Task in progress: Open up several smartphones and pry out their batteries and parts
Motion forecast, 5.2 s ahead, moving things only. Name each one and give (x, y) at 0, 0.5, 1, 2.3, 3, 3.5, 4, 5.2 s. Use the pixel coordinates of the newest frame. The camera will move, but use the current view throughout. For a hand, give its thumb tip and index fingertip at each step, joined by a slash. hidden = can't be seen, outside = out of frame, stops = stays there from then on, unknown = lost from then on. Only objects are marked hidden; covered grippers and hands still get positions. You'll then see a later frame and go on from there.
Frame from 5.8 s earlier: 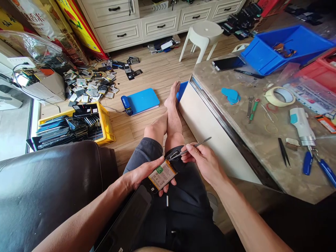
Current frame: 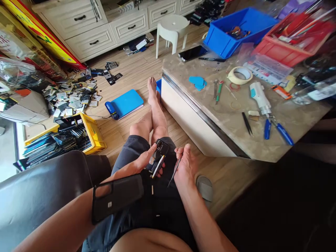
smartphone body: hidden hidden (153, 154) (148, 153) (154, 148) (152, 149) (152, 154) (147, 148)
dark blue phone back cover: hidden hidden (119, 198) (116, 193) (135, 193) (135, 192) (123, 190) (134, 189)
yellow-edged phone battery: hidden (168, 165) (167, 164) (162, 155) (166, 153) (166, 156) (168, 154) (173, 138)
thin metal pry tool: (175, 171) (167, 145) (152, 144) (219, 96) stops
right hand: (192, 140)/(182, 153) (169, 149)/(172, 154) (164, 154)/(171, 162) unknown

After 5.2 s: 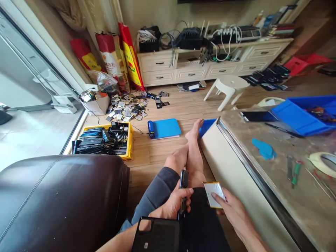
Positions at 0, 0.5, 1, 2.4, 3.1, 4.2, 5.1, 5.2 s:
smartphone body: (183, 190) (179, 191) (182, 188) (187, 197) (188, 200) (192, 212) (204, 222) (206, 227)
dark blue phone back cover: (156, 235) (150, 238) (153, 233) (188, 198) (189, 200) (194, 213) (205, 227) (208, 232)
left hand: (188, 184)/(191, 187) (179, 180)/(192, 188) (180, 180)/(190, 183) (179, 177)/(197, 190) (182, 180)/(195, 191) (197, 197)/(197, 201) (211, 225)/(206, 215) (214, 231)/(209, 221)
right hand: (209, 191)/(209, 190) (171, 120)/(169, 116) (166, 249)/(152, 221) (196, 196)/(196, 196) (205, 193)/(200, 191) (215, 198)/(209, 208) (220, 228)/(222, 239) (220, 234)/(224, 244)

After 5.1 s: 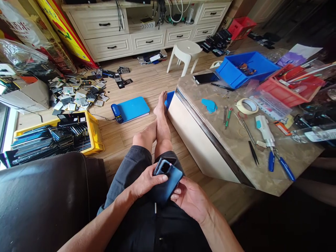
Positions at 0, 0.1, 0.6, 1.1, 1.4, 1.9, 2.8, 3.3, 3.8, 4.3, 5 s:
smartphone body: (165, 177) (167, 180) (161, 176) (155, 175) (156, 175) (157, 175) (156, 172) (157, 172) (160, 182) (163, 174) (162, 186)
dark blue phone back cover: (166, 181) (169, 183) (162, 177) (155, 175) (156, 175) (158, 175) (156, 172) (158, 172) (160, 182) (163, 174) (162, 186)
left hand: (169, 177)/(169, 171) (171, 181)/(171, 175) (163, 167)/(166, 170) (154, 155)/(166, 168) (154, 156)/(166, 170) (160, 158)/(162, 165) (158, 159)/(168, 169) (166, 169)/(168, 172) (170, 174)/(174, 187) (167, 157)/(162, 166) (164, 153)/(163, 162)
right hand: (175, 177)/(179, 183) (176, 180)/(181, 186) (179, 168)/(173, 173) (167, 161)/(166, 162) (170, 157)/(167, 163) (171, 159)/(170, 167) (173, 160)/(168, 159) (174, 156)/(169, 156) (168, 155)/(165, 164) (169, 158)/(167, 165) (173, 158)/(175, 175)

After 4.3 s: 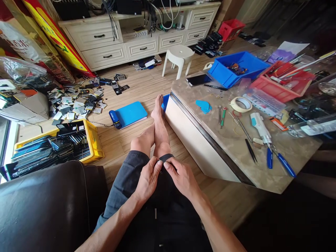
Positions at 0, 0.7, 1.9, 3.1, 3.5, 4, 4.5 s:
smartphone body: (160, 178) (159, 191) (154, 199) (154, 182) (162, 177) (162, 176) (160, 180)
dark blue phone back cover: (160, 178) (159, 191) (154, 199) (154, 182) (162, 177) (162, 176) (160, 180)
left hand: (163, 160)/(160, 170) (160, 157)/(160, 166) (159, 162)/(154, 172) (145, 154)/(144, 162) (154, 161)/(157, 166) (156, 162)/(158, 169) (159, 162)/(158, 171)
right hand: (165, 162)/(164, 168) (169, 161)/(172, 178) (165, 173)/(173, 182) (159, 182)/(171, 193) (169, 179)/(164, 176) (167, 176)/(164, 178) (163, 172)/(166, 181)

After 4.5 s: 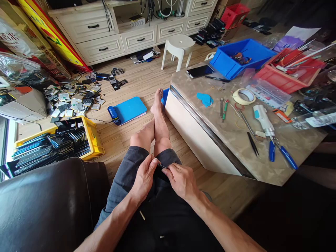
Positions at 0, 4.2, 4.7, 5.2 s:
smartphone body: (160, 175) (233, 126) (204, 150) (193, 163)
dark blue phone back cover: (160, 175) (233, 126) (204, 150) (193, 163)
blue-handled pliers: (278, 150) (280, 145) (292, 152) (322, 154)
left hand: (159, 157)/(159, 166) (249, 102)/(232, 99) (202, 98)/(195, 100) (189, 122)/(181, 115)
right hand: (163, 167)/(167, 175) (266, 133)/(250, 138) (285, 150)/(296, 152) (212, 151)/(206, 163)

